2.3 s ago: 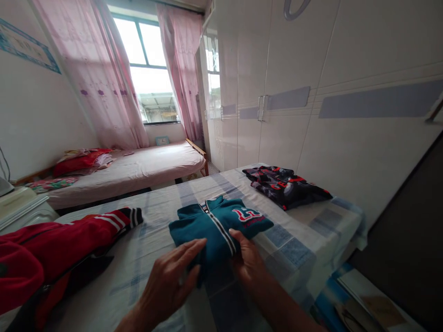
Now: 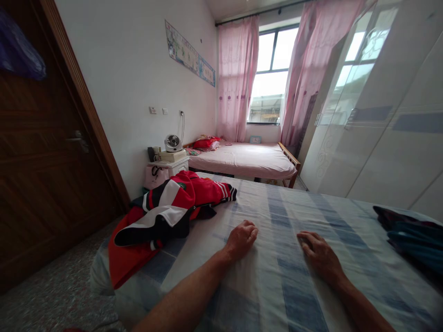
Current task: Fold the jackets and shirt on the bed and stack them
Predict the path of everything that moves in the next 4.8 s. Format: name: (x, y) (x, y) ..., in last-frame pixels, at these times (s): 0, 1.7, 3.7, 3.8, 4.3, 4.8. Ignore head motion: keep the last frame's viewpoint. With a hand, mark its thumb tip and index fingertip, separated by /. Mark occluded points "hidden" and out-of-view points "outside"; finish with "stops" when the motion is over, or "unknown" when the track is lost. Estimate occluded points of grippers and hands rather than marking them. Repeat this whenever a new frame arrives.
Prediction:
red, white and navy track jacket: (176, 203) (269, 233) (325, 312) (326, 312) (330, 325) (338, 317)
left hand: (256, 230)/(261, 235) (329, 299)/(352, 301) (219, 303)/(234, 279) (218, 304)/(233, 280) outside/(240, 283) (247, 285)/(254, 264)

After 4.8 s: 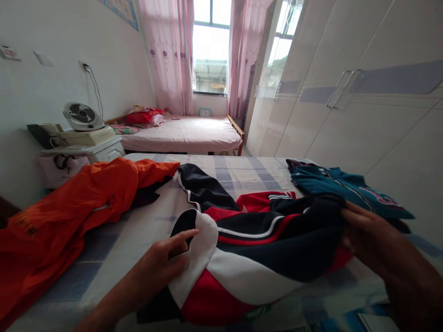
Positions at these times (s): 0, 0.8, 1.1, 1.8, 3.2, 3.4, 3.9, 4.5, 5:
red, white and navy track jacket: (253, 249) (246, 189) (245, 190) (230, 239) (213, 197) (213, 198) (229, 193) (238, 233) (238, 227)
left hand: (187, 255)/(196, 233) (178, 188)/(176, 189) (197, 182)/(193, 182) (142, 219)/(142, 213) (156, 200)/(151, 198) (163, 213)/(159, 214) (116, 183)/(124, 175) (145, 231)/(146, 229) (179, 191)/(173, 190)
right hand: (336, 211)/(329, 208) (269, 197)/(266, 187) (279, 210)/(271, 195) (314, 209)/(304, 196) (284, 191)/(282, 194) (276, 195)/(272, 191) (337, 172)/(331, 170) (331, 216)/(326, 215) (285, 176)/(284, 180)

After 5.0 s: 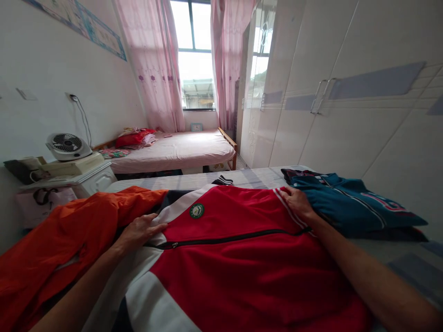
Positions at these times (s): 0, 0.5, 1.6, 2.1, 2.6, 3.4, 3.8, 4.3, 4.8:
red, white and navy track jacket: (239, 258) (234, 258) (221, 145) (225, 220) (222, 236) (224, 238) (227, 233) (226, 233) (222, 237)
left hand: (168, 223)/(162, 220) (175, 208)/(169, 214) unknown
right hand: (282, 190)/(282, 193) (280, 193)/(284, 193) (303, 111)/(303, 108) (307, 215)/(301, 214) (308, 217)/(308, 220) (267, 190)/(272, 190) (273, 183)/(280, 185) (267, 183)/(271, 177) (241, 194)/(241, 189)

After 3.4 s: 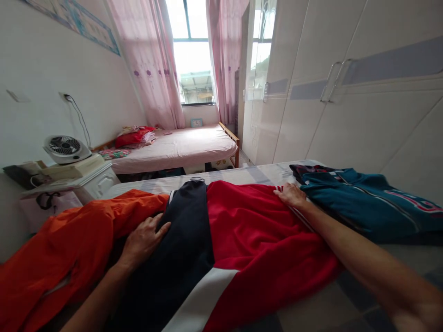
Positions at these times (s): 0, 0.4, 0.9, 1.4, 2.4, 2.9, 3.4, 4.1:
red, white and navy track jacket: (232, 244) (234, 240) (234, 240) (229, 245) (222, 243) (226, 248) (228, 260) (232, 249)
left hand: (167, 223)/(163, 216) (168, 224)/(164, 217) (168, 225)/(164, 217) (167, 224)/(165, 216) (165, 221)/(162, 214) (164, 264)/(170, 240) (155, 301)/(164, 272) (171, 302)/(169, 272)
right hand: (276, 190)/(281, 189) (282, 181)/(289, 184) (276, 182)/(280, 175) (248, 196)/(247, 189) (196, 166)/(194, 161) (285, 223)/(272, 227) (305, 226)/(293, 201) (315, 233)/(317, 217)

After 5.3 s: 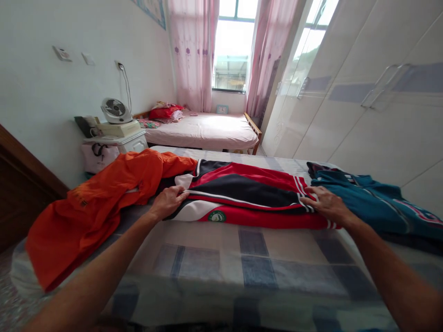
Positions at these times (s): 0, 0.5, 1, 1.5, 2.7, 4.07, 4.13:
red, white and navy track jacket: (242, 196) (245, 197) (249, 202) (249, 208) (244, 208) (245, 213) (243, 214)
left hand: (191, 192)/(188, 195) (185, 198)/(183, 196) (180, 198)/(179, 197) (201, 232)/(209, 212) (207, 165)/(205, 164) (207, 198)/(206, 186) (209, 204)/(209, 191)
right hand: (304, 196)/(307, 191) (324, 213)/(329, 214) (349, 218)/(349, 220) (313, 224)/(306, 209) (290, 175)/(289, 179) (269, 178)/(266, 180) (255, 174)/(255, 180)

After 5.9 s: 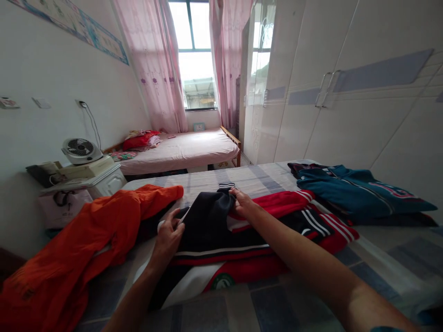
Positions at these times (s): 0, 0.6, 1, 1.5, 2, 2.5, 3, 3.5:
red, white and navy track jacket: (239, 242) (242, 239) (241, 237) (248, 237) (249, 241) (253, 238) stops
left hand: (185, 222)/(180, 209) (199, 221)/(199, 212) (219, 250)/(228, 235) (206, 238)/(207, 222) (162, 249)/(158, 238) (173, 250)/(182, 236) (175, 231)/(184, 225) (158, 251)/(155, 256)

